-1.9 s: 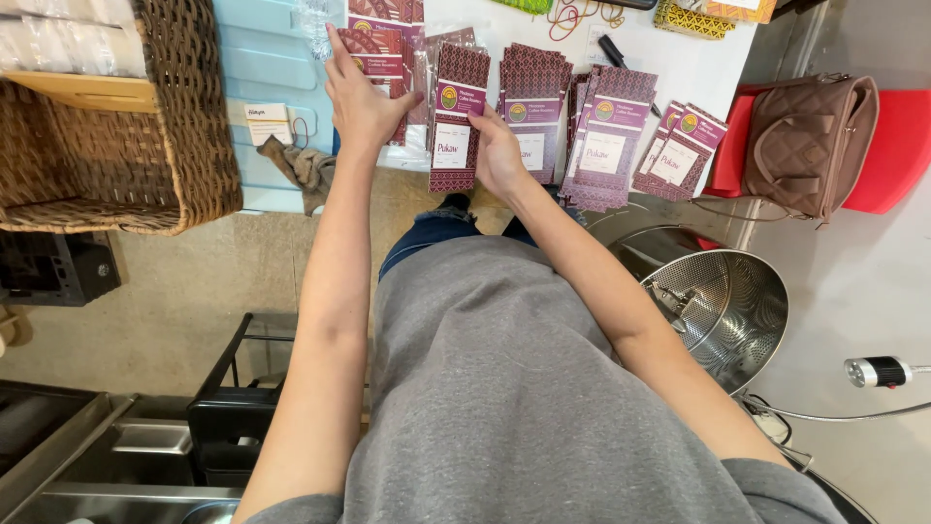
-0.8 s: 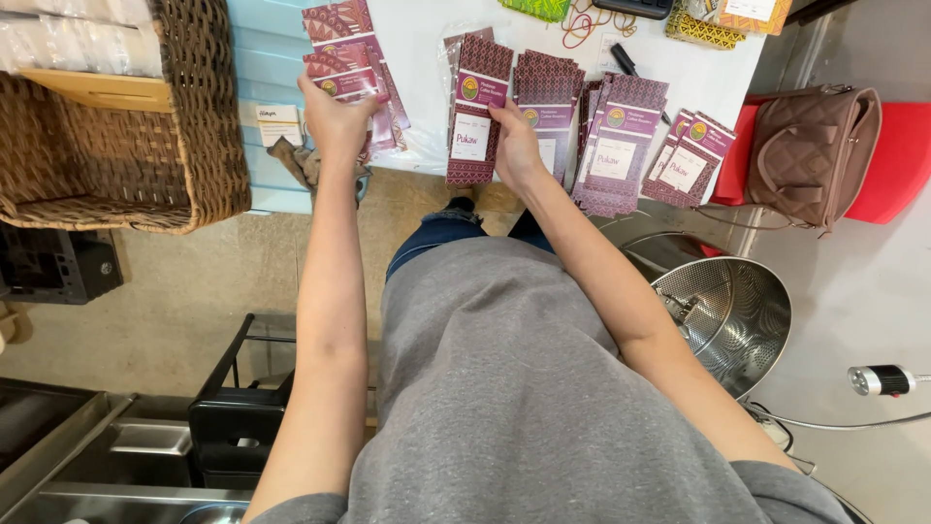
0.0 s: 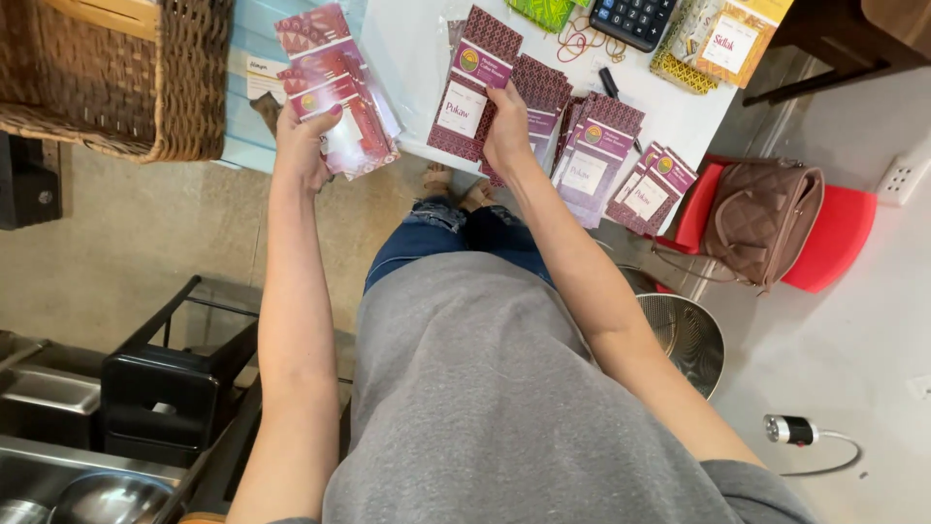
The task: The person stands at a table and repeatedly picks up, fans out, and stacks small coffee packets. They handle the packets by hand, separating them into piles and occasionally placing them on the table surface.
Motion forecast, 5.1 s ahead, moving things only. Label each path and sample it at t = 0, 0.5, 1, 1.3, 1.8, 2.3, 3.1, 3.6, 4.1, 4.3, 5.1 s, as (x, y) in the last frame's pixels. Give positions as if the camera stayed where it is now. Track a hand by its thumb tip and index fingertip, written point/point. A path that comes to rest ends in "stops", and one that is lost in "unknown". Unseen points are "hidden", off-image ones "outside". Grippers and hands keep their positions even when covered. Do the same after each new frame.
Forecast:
stack of dark purple Pukaw packets: (473, 84) (395, 94) (392, 79) (391, 79) (393, 55) stops
stack of red Pukaw packets: (339, 116) (331, 101) (326, 71) (316, 71) (339, 70) (350, 65) (373, 68) (486, 90) (497, 47) (490, 28) outside
orange patterned Dasig packet: hidden (359, 153) (348, 133) (337, 133) (349, 131) (350, 137) (360, 145) (444, 146) (450, 104) (444, 85) (443, 48)
left hand: (340, 114)/(326, 88) (321, 87)/(329, 76) (320, 57)/(338, 50) (310, 56)/(324, 53) (344, 62)/(349, 50) (345, 61)/(359, 45) (346, 28)/(394, 35) outside outside outside outside
right hand: (487, 88)/(480, 73) (411, 98)/(405, 91) (403, 80)/(435, 55) (401, 78)/(427, 67) (387, 56)/(378, 66) (392, 71)/(393, 72) (395, 99)/(422, 72) (493, 110)/(523, 98) (504, 65)/(530, 63) (498, 45)/(523, 42) (494, 11)/(518, 18)

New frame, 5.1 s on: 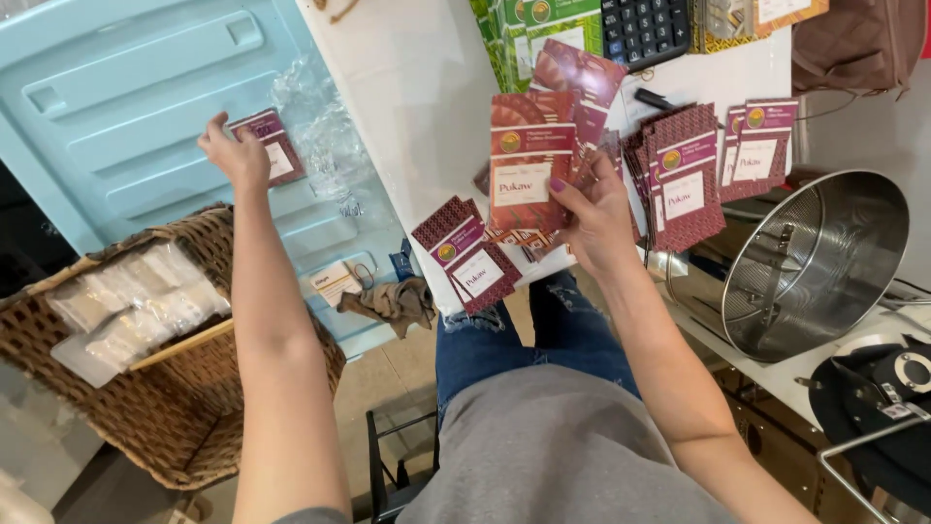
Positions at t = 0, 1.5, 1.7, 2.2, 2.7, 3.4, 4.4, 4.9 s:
stack of red Pukaw packets: (529, 163) (650, 279) (654, 276) (620, 294) (607, 299) (590, 278) (589, 269) (597, 274)
small plastic-wrapped maroon packet: (268, 148) (500, 415) stops
orange patterned Dasig packet: (527, 237) (658, 345) (663, 344) (713, 263) (706, 255) (683, 231) (682, 224) (676, 247)
left hand: (244, 133)/(224, 111) (613, 322)/(604, 259) (626, 330)/(616, 259) (601, 309)/(601, 266) (592, 313)/(593, 277) (582, 306)/(583, 271) (578, 299)/(578, 262) (575, 290)/(573, 251)
right hand: (551, 178)/(570, 159) (700, 296)/(717, 261) (703, 294)/(717, 254) (686, 300)/(696, 257) (684, 283)/(690, 261) (662, 249)/(659, 220) (660, 239)/(658, 214) (664, 250)/(664, 229)

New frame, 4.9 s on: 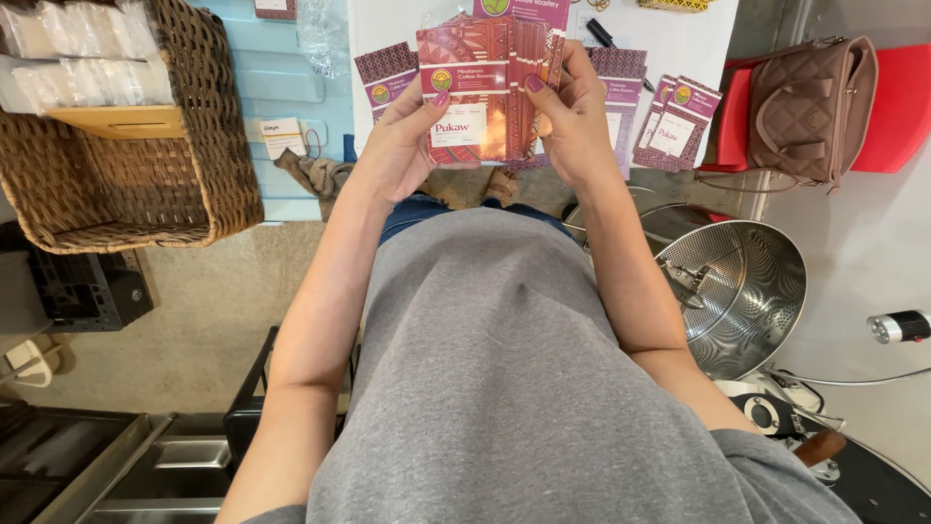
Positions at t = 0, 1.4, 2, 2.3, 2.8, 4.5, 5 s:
stack of red Pukaw packets: (468, 92) (460, 117) (444, 116) (410, 104) outside outside outside
orange patterned Dasig packet: (541, 90) (524, 110) (523, 100) (523, 94) (527, 62) hidden hidden
left hand: (447, 104)/(460, 76) (444, 123)/(465, 102) (425, 113)/(453, 91) (413, 113)/(444, 78) outside (389, 19)/outside (380, 18)/outside
right hand: (526, 77)/(532, 59) (524, 101)/(524, 78) (546, 84)/(555, 57) (546, 79)/(557, 54) (549, 48)/outside unknown

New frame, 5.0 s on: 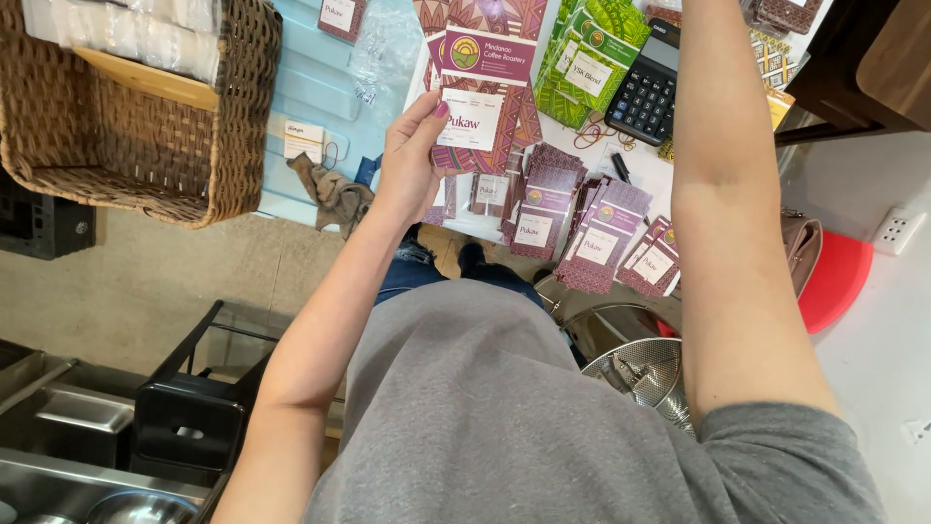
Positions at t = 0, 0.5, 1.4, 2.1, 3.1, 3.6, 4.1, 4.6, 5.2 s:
large purple-topped Pukaw packet: (480, 90) (487, 93) (532, 167) (525, 197) (530, 203) (543, 184) (595, 189) (588, 197) (584, 212)
large purple-topped Pukaw packet: (436, 52) (437, 51) (476, 110) (479, 144) (479, 149) (474, 173) (487, 186) (495, 198) (499, 206)
left hand: (446, 111)/(458, 91) (453, 114)/(463, 94) (491, 199)/(496, 150) (501, 220)/(500, 179) (484, 214)/(494, 178) (450, 182)/(466, 172) (446, 179)/(466, 171) (457, 185)/(477, 177) (460, 191)/(480, 181)

